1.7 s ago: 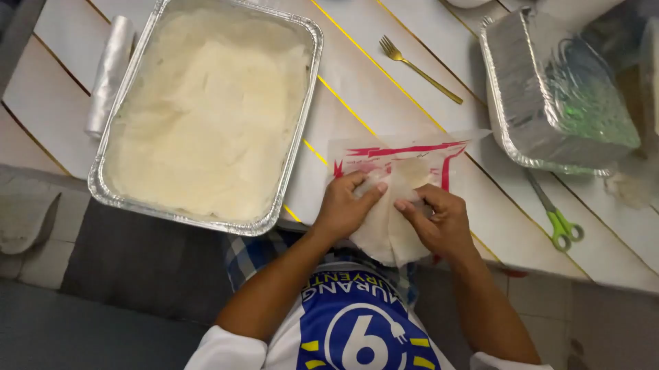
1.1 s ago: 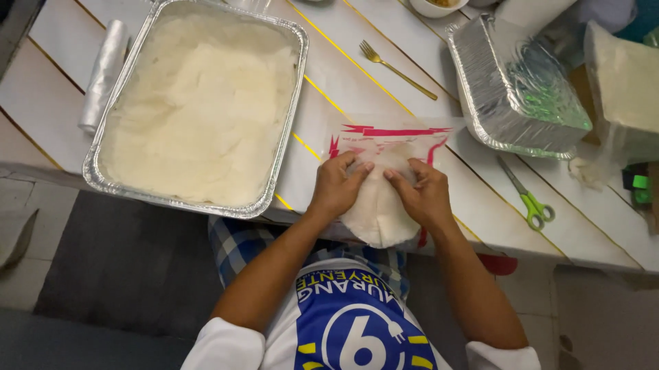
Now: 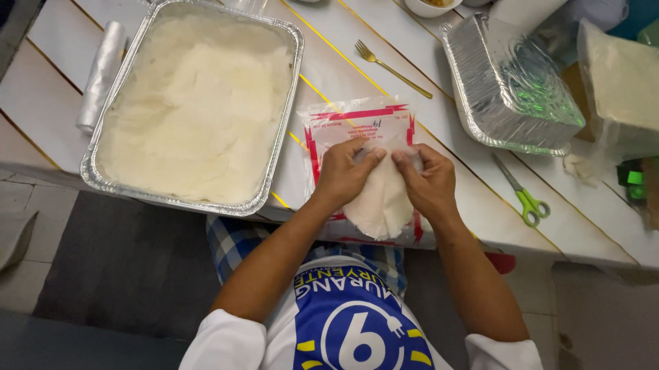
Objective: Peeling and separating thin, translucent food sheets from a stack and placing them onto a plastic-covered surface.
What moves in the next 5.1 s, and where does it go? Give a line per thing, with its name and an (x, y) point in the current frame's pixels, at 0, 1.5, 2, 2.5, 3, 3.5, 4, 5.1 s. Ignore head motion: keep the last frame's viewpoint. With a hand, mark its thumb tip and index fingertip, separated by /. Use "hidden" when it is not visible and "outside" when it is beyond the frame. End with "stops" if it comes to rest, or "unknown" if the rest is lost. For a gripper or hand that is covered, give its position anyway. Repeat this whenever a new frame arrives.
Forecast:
thin translucent round food wrapper: (383, 193) (381, 202) (382, 200) (384, 206) (382, 204) (382, 204) (381, 208) (375, 205)
left hand: (383, 147)/(379, 152) (371, 159)/(372, 161) (371, 160)/(369, 160) (368, 164)/(374, 166) (372, 173)/(365, 172) (371, 175)/(365, 168) (370, 169)/(373, 166) (366, 163)/(366, 160)
right hand: (393, 153)/(396, 159) (387, 159)/(388, 163) (388, 159)/(388, 164) (375, 173)/(382, 162) (385, 162)/(388, 164) (389, 164)/(391, 165) (380, 172)/(383, 159) (380, 161)/(380, 161)

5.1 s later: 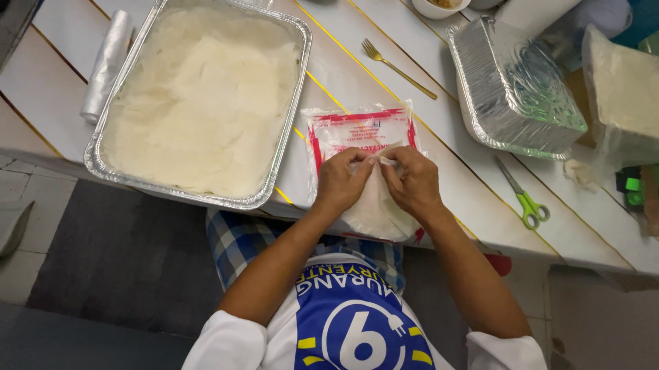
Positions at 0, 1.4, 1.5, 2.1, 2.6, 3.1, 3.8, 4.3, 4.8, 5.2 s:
thin translucent round food wrapper: (379, 202) (380, 202) (380, 202) (377, 204) (375, 204) (373, 205) (373, 206) (362, 200) (375, 204) (379, 202)
left hand: (371, 160)/(371, 157) (377, 162)/(373, 162) (374, 159)/(371, 162) (374, 161)/(372, 150) (371, 159)/(370, 157) (369, 159)/(369, 158) (369, 159)/(365, 159) (354, 157)/(355, 158) (368, 163)/(367, 161) (375, 161)/(372, 159)
right hand: (385, 159)/(385, 158) (384, 155)/(386, 155) (382, 152)/(386, 156) (383, 155)/(390, 159) (383, 154)/(388, 159) (376, 155)/(379, 157) (378, 156)/(383, 160) (367, 163)/(373, 154) (380, 159)/(381, 162) (381, 157)/(383, 161)

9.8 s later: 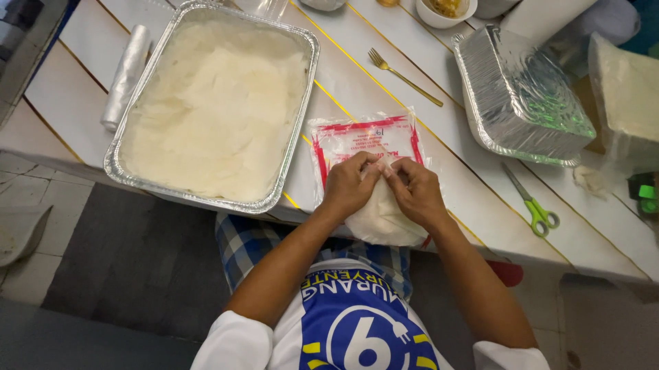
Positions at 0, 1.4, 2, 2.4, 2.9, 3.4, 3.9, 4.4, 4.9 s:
thin translucent round food wrapper: (384, 208) (382, 206) (380, 202) (381, 199) (378, 198) (387, 181) (396, 180) (394, 179) (399, 170)
left hand: (379, 167)/(377, 162) (380, 162)/(378, 165) (370, 157)/(371, 169) (364, 152)/(365, 168) (377, 164)/(365, 163) (375, 153)/(369, 155) (388, 149)/(379, 151) (380, 152)/(370, 158) (386, 144)/(375, 152)
right hand: (385, 172)/(389, 174) (386, 174)/(393, 177) (386, 162)/(387, 170) (393, 159)/(392, 167) (386, 193)/(390, 184) (399, 165)/(403, 166) (411, 159)/(416, 167) (412, 156)/(416, 168) (419, 156)/(424, 166)

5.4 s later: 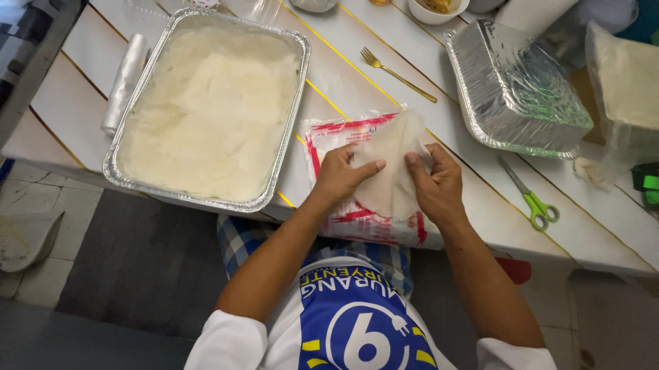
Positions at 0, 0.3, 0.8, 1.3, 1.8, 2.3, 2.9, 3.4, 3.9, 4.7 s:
thin translucent round food wrapper: (392, 168) (401, 169) (408, 172) (409, 176) (401, 172) (399, 173) (393, 184) stops
left hand: (384, 162)/(375, 158) (391, 154)/(386, 155) (390, 156)/(386, 157) (403, 169)/(403, 168) (393, 148)/(385, 154) (385, 148)/(377, 157) (400, 149)/(395, 152) (393, 146)/(389, 153) (388, 143)/(386, 153) (387, 142)/(385, 157)
right hand: (408, 153)/(411, 162) (412, 156)/(419, 161) (405, 182)/(421, 169) (413, 161)/(418, 164) (418, 156)/(417, 164) (418, 156)/(415, 166) (400, 171)/(408, 171) (414, 155)/(412, 168) (416, 153)/(414, 167) (410, 150)/(409, 163)

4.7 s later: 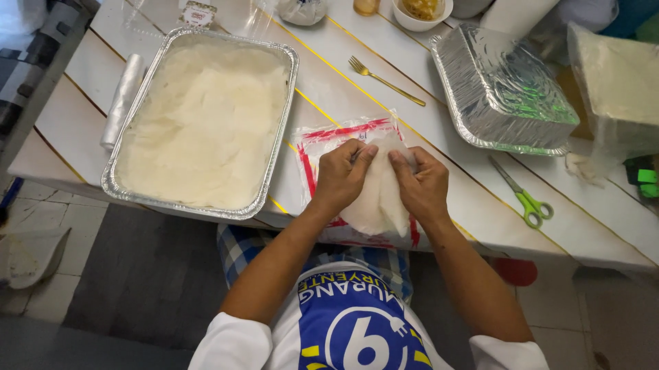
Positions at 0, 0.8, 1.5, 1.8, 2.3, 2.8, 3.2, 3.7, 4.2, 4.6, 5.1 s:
left hand: (371, 144)/(370, 159) (374, 154)/(371, 162) (362, 150)/(365, 165) (364, 152)/(365, 164) (368, 162)/(365, 165) (364, 159)/(362, 164) (365, 160)/(360, 165) (368, 161)/(362, 166) (368, 167)/(360, 173) stops
right hand: (395, 152)/(395, 164) (390, 155)/(389, 166) (388, 151)/(385, 162) (391, 152)/(388, 163) (375, 167)/(384, 172) (384, 166)/(388, 173) (386, 168)/(391, 172) (373, 175)/(387, 179) (378, 168)/(385, 170) (379, 170)/(388, 175) (375, 183)/(386, 167)

